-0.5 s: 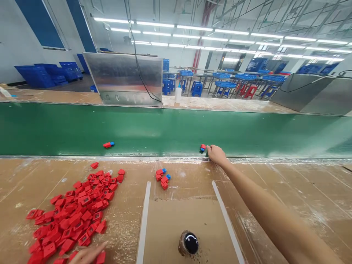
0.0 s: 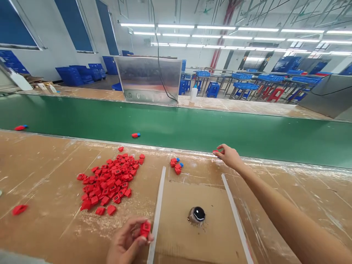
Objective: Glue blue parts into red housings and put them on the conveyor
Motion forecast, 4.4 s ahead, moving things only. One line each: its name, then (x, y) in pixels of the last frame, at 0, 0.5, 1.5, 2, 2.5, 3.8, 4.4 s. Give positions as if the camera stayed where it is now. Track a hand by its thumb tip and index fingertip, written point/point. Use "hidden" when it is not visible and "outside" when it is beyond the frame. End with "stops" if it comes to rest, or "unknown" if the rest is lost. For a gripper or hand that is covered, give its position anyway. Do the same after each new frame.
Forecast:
red part with blue tip: (216, 152) (231, 221) (215, 219) (216, 219) (211, 215) (196, 255) (194, 257)
red square housing: (146, 230) (181, 241) (188, 243) (188, 243) (188, 244) (190, 256) (188, 255)
left hand: (146, 233)/(146, 222) (181, 248)/(185, 234) (191, 251)/(193, 241) (191, 253)/(193, 242) (188, 251)/(192, 239) (194, 261)/(200, 255) (194, 260)/outside
right hand: (214, 152)/(216, 151) (234, 229)/(229, 217) (217, 228)/(212, 219) (217, 228)/(211, 220) (212, 222)/(207, 214) (204, 262)/(198, 263) (200, 261)/outside

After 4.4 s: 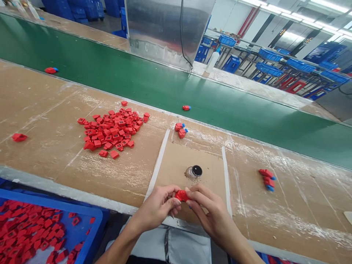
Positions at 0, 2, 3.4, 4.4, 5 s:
red part with blue tip: (186, 108) (208, 112) (211, 173) (205, 174) (203, 173)
red square housing: hidden (130, 167) (178, 182) (179, 186) (179, 186)
left hand: (184, 198)/(186, 203) (135, 166)/(135, 165) (180, 187)/(182, 179) (183, 192)/(183, 191) (184, 192)/(184, 191)
right hand: (189, 199)/(183, 201) (206, 110)/(206, 110) (213, 178)/(210, 168) (208, 179)/(205, 173) (208, 179)/(204, 173)

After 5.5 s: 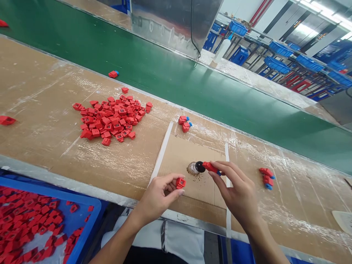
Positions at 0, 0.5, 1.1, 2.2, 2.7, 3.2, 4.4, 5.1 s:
red part with blue tip: (211, 168) (193, 186) (188, 190) (191, 192) hidden hidden hidden hidden
red square housing: (180, 183) (182, 188) (181, 191) (182, 191) hidden hidden hidden hidden
red part with blue tip: (113, 74) (113, 74) (113, 74) (113, 74) (113, 74) (113, 74) (319, 181) (228, 172)
red square housing: hidden hidden hidden hidden hidden (122, 147) (169, 166) (180, 179)
left hand: (184, 190)/(187, 181) (186, 197)/(189, 191) (185, 198)/(191, 194) (185, 200)/(188, 185) (117, 139)/(120, 138) (120, 149)/(126, 144) (174, 171)/(172, 163) (186, 185)/(183, 185)
right hand: (212, 172)/(210, 166) (196, 191)/(192, 184) (194, 196)/(188, 193) (195, 197)/(189, 191) unknown

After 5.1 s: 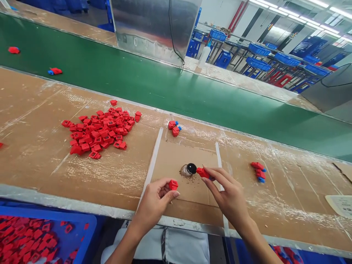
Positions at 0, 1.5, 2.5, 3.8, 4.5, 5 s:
red part with blue tip: (203, 173) (196, 173) (178, 192) (178, 195) (205, 199) hidden
red square housing: (173, 185) (175, 186) (174, 192) (174, 196) (190, 196) hidden
left hand: (179, 190)/(178, 190) (181, 193)/(181, 187) (179, 199)/(181, 197) (179, 201)/(180, 206) (181, 197)/(180, 189) (122, 146)/(121, 145)
right hand: (205, 178)/(202, 169) (202, 176)/(198, 168) (188, 194)/(184, 184) (185, 200)/(179, 202) (207, 209)/(203, 199) unknown

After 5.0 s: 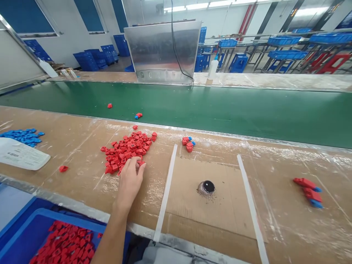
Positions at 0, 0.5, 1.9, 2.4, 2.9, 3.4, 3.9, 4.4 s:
red part with blue tip: (312, 197) hidden (297, 193) (225, 189) (219, 190) (218, 191) (215, 187) (196, 210)
red square housing: (141, 163) (149, 171) (189, 194) (191, 200) (191, 199) (191, 198) (192, 206) (193, 212)
left hand: (143, 163)/(143, 162) (147, 174)/(154, 172) (193, 199)/(194, 191) (196, 207)/(197, 201) (195, 206)/(195, 201) (195, 205)/(196, 200) (198, 214)/(197, 202) (197, 223)/(202, 210)

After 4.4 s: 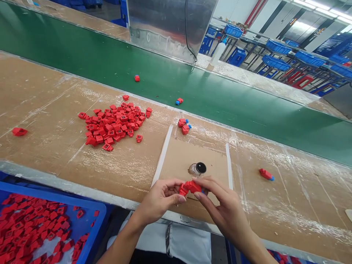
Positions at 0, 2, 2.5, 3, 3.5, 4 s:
red part with blue tip: (179, 101) (179, 101) (179, 101) (225, 103) (242, 169) (219, 173)
red square housing: (139, 139) (136, 137) (139, 150) (160, 170) (189, 184) (186, 187)
left hand: (189, 199)/(192, 188) (135, 139)/(138, 136) (142, 153)/(142, 149) (164, 175)/(165, 167) (193, 191)/(193, 189) (190, 194)/(191, 189)

